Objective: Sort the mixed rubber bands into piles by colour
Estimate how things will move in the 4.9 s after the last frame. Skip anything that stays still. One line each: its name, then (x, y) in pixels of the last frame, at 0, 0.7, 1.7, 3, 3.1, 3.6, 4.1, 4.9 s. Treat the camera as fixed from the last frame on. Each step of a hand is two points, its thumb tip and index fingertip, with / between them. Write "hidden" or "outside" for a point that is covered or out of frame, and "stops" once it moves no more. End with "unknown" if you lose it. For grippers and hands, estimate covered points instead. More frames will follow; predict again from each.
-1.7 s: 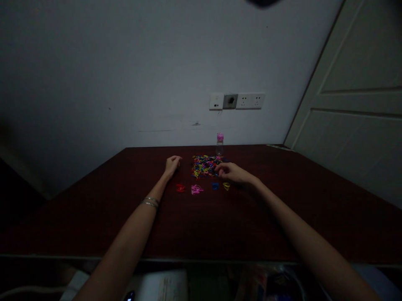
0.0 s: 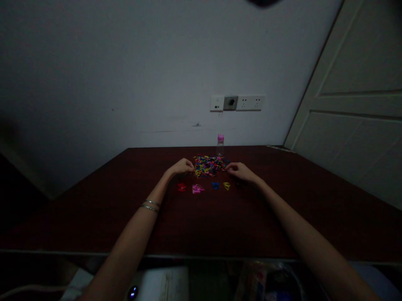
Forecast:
yellow rubber band: hidden hidden (211, 168) (224, 180) (225, 183) (225, 183) (225, 183) hidden
red rubber band: hidden hidden hidden hidden hidden (196, 176) (195, 175) (179, 184)
left hand: (193, 171)/(194, 172) (202, 170)/(204, 170) (209, 172)/(209, 171) (200, 166)/(199, 168) (198, 169)/(197, 171) (196, 178)/(195, 179) (194, 175)/(195, 177) (176, 183)/(179, 183)
right hand: (229, 172)/(226, 171) (217, 174)/(215, 167) (216, 172)/(214, 167) (226, 181)/(224, 179) (226, 178)/(225, 178) (229, 175)/(227, 175) (229, 174)/(227, 175) (213, 175)/(211, 176)

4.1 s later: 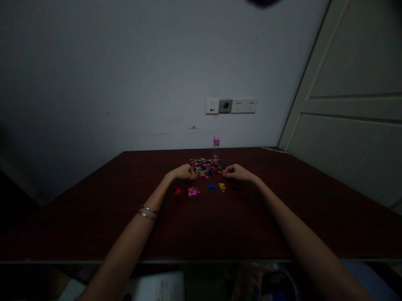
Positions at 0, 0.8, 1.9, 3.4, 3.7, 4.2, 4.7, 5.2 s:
red rubber band: (192, 178) (176, 188) hidden hidden hidden hidden hidden hidden
left hand: (191, 179)/(192, 180) (172, 186)/(176, 186) (181, 169)/(182, 170) (201, 179)/(201, 179) (198, 179)/(199, 179) (206, 180)/(207, 181) (204, 168)/(203, 170) (186, 163)/(186, 166)
right hand: (225, 177)/(224, 177) (210, 178)/(208, 178) (201, 174)/(201, 174) (228, 172)/(226, 173) (228, 173)/(226, 173) (228, 173)/(226, 173) (228, 173)/(226, 173) (222, 174)/(219, 173)

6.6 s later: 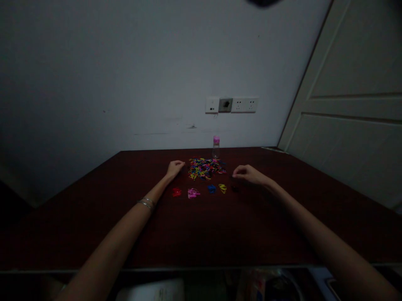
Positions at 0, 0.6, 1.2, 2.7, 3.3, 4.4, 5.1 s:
red rubber band: hidden hidden (215, 174) (180, 183) hidden hidden hidden
left hand: (185, 163)/(185, 166) (199, 165)/(199, 165) (214, 175)/(214, 175) (184, 173)/(184, 171) (182, 176)/(180, 177) (177, 159)/(177, 164) (175, 158)/(176, 163)
right hand: (234, 177)/(234, 177) (237, 175)/(236, 177) (236, 176)/(235, 178) (236, 178)/(234, 179) (236, 177)/(235, 180) (228, 173)/(224, 169) (227, 171)/(224, 168)

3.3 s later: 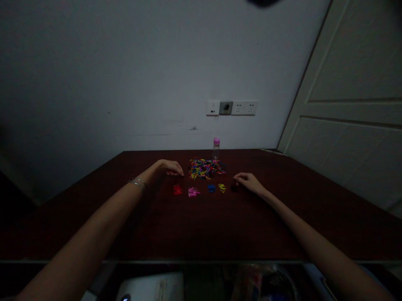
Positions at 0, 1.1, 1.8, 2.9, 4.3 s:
pink rubber band: hidden (224, 171) (223, 170) (195, 176) hidden
left hand: (183, 176)/(181, 177) (178, 160)/(179, 164) (176, 159)/(177, 163) (178, 160)/(179, 164) (190, 177)/(191, 178)
right hand: (235, 178)/(234, 180) (227, 173)/(224, 170) (227, 172)/(223, 169) (199, 180)/(194, 176) (233, 177)/(232, 174)

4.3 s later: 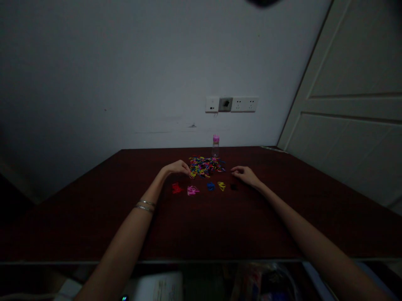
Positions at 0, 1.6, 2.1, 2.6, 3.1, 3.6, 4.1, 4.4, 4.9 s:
yellow rubber band: (192, 176) (210, 170) (221, 183) hidden hidden hidden hidden hidden hidden
black rubber band: hidden hidden hidden (202, 174) (203, 174) (202, 173) (204, 171) (205, 171) (233, 182)
left hand: (190, 175)/(190, 176) (185, 161)/(186, 165) (193, 165)/(193, 167) (199, 175)/(202, 175) (198, 175)/(201, 176) (199, 173)/(201, 174) (201, 171)/(203, 172) (203, 171)/(205, 172) (230, 178)/(232, 180)
right hand: (233, 174)/(231, 172) (214, 174)/(209, 172) (228, 181)/(221, 178) (229, 176)/(226, 174) (230, 177)/(226, 175) (230, 178)/(226, 175) (230, 178)/(227, 175) (230, 177)/(227, 174) (240, 172)/(237, 169)

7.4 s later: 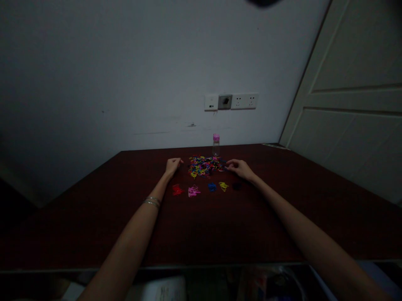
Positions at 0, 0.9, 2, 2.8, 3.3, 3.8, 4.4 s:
pink rubber band: (226, 167) (199, 178) hidden hidden hidden hidden hidden
yellow rubber band: hidden hidden (194, 172) (221, 181) stops
left hand: (180, 159)/(183, 163) (186, 161)/(186, 164) (190, 173)/(192, 174) (219, 179)/(220, 180) (217, 172)/(218, 172) (185, 160)/(185, 162) (185, 162)/(186, 163)
right hand: (227, 168)/(226, 165) (202, 183)/(197, 175) (231, 166)/(229, 162) (229, 167)/(227, 162) (229, 168)/(226, 163) (229, 171)/(225, 168) (226, 168)/(221, 166)

